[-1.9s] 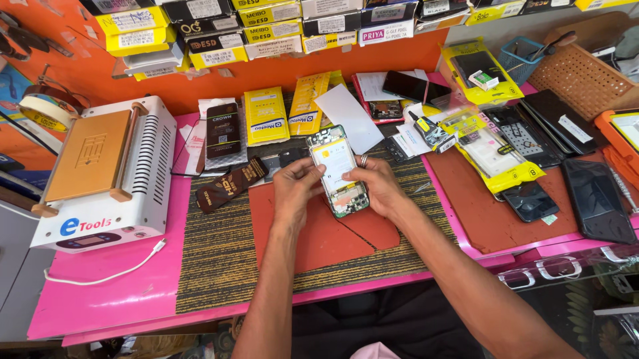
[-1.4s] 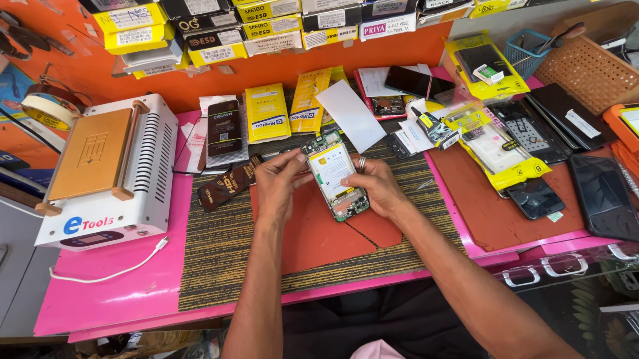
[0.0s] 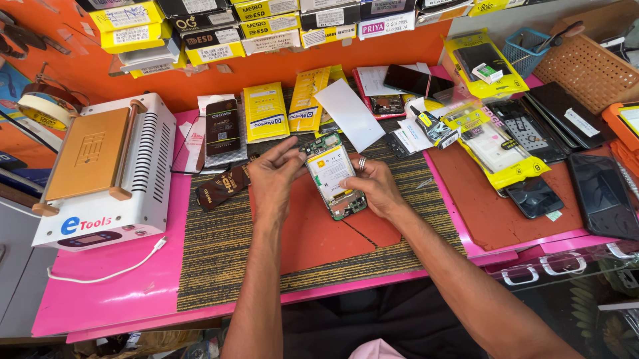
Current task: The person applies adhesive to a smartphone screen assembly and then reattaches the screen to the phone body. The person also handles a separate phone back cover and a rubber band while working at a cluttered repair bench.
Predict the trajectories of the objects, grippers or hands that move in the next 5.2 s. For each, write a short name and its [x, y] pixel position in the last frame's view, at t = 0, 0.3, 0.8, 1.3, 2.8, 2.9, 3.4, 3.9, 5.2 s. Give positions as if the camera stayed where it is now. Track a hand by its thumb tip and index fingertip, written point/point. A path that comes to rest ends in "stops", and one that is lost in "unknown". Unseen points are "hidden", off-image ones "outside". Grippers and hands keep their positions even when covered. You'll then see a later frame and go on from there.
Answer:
Oppo smartphone with exposed battery: [334, 177] [335, 177] [334, 176] [334, 175] [338, 175] [341, 175] [330, 175] [332, 171] [315, 155]
left hand: [301, 156]/[295, 139] [302, 154]/[295, 139] [301, 154]/[292, 139] [301, 153]/[293, 143] [307, 152]/[297, 141] [310, 157]/[300, 136] [326, 181]/[301, 131] [332, 186]/[297, 131] [343, 167]/[290, 138]
right hand: [343, 184]/[337, 171] [344, 184]/[337, 169] [344, 184]/[337, 169] [344, 184]/[337, 169] [348, 183]/[339, 168] [353, 181]/[341, 168] [346, 193]/[336, 173] [344, 200]/[335, 163] [317, 196]/[317, 183]

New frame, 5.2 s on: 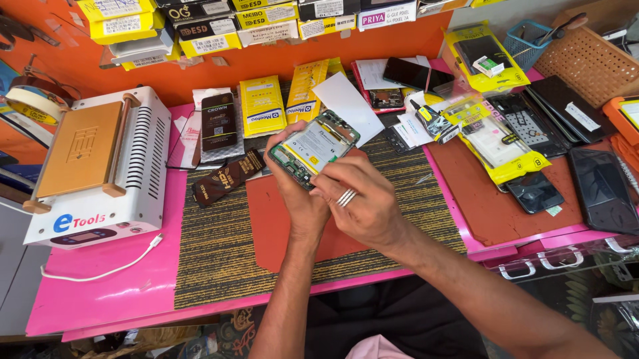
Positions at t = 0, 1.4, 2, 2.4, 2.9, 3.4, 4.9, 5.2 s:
Oppo smartphone with exposed battery: [315, 150] [316, 149] [313, 150] [328, 156] [331, 158] [334, 160] [356, 161] [336, 184]
left hand: [343, 162]/[288, 133] [344, 155]/[290, 133] [341, 157]/[288, 134] [348, 175]/[299, 130] [351, 177]/[299, 132] [357, 178]/[308, 133] [327, 188]/[313, 154] [329, 175]/[330, 167]
right hand: [316, 192]/[316, 179] [318, 186]/[316, 173] [320, 186]/[320, 171] [334, 195]/[333, 187] [327, 196]/[329, 187] [333, 197]/[340, 189] [361, 153]/[370, 116] [342, 167]/[344, 144]

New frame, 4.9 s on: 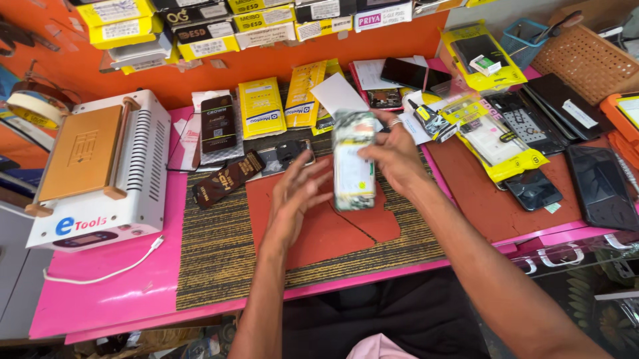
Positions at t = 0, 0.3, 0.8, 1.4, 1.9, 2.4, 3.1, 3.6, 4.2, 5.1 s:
Oppo smartphone with exposed battery: [354, 161] [335, 184] [336, 186] [318, 169] [336, 175] [334, 181] [335, 181] [335, 181] [326, 165] [330, 164]
left hand: [325, 188]/[311, 154] [328, 175]/[329, 167] [330, 178]/[331, 166] [317, 167]/[316, 156] [307, 153]/[306, 146] [327, 167]/[322, 152] [320, 154]/[323, 151] [328, 162]/[324, 152] [313, 157]/[300, 143] [355, 180]/[326, 137]
right hand: [359, 153]/[368, 117] [340, 168]/[342, 144] [339, 162]/[342, 147] [324, 200]/[326, 153] [366, 188]/[322, 168] [351, 159]/[347, 147] [347, 157]/[346, 145] [347, 156]/[347, 147] [339, 174]/[340, 159] [354, 157]/[348, 154]

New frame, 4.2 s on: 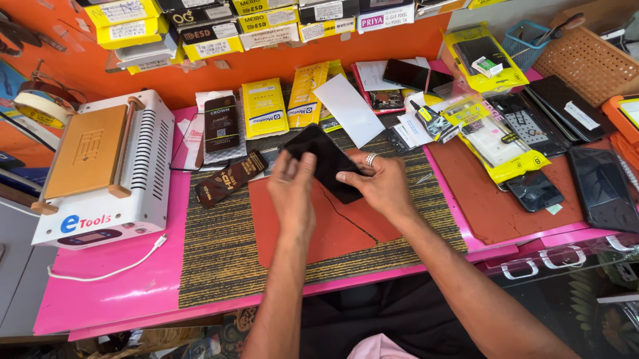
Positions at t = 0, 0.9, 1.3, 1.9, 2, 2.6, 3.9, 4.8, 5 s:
Oppo smartphone with exposed battery: [327, 165] [332, 164] [331, 165] [331, 166] [331, 166] [330, 166] [330, 166] [328, 162] [338, 157]
left hand: [315, 157]/[302, 143] [356, 180]/[328, 137] [357, 180]/[314, 142] [356, 181]/[313, 143] [356, 181]/[312, 144] [356, 182]/[311, 144] [357, 183]/[315, 142] [356, 182]/[300, 139] [341, 176]/[302, 141]
right hand: [340, 174]/[342, 159] [356, 158]/[349, 154] [354, 158]/[349, 154] [354, 159]/[349, 154] [353, 159]/[348, 154] [353, 159]/[348, 155] [352, 160]/[347, 156] [341, 166]/[345, 156] [350, 161]/[356, 150]

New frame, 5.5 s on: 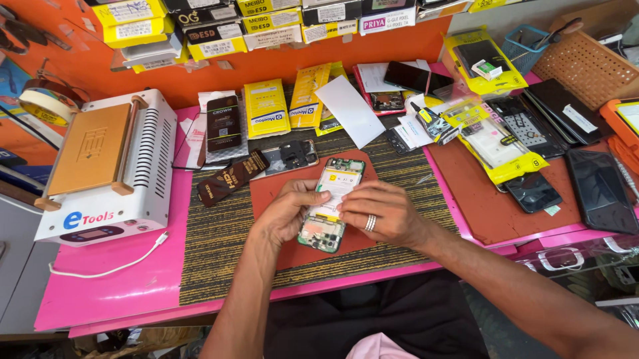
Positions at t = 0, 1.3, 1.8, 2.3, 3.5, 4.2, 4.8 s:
right hand: [344, 218]/[342, 214] [363, 168]/[362, 164] [365, 156]/[366, 156] stops

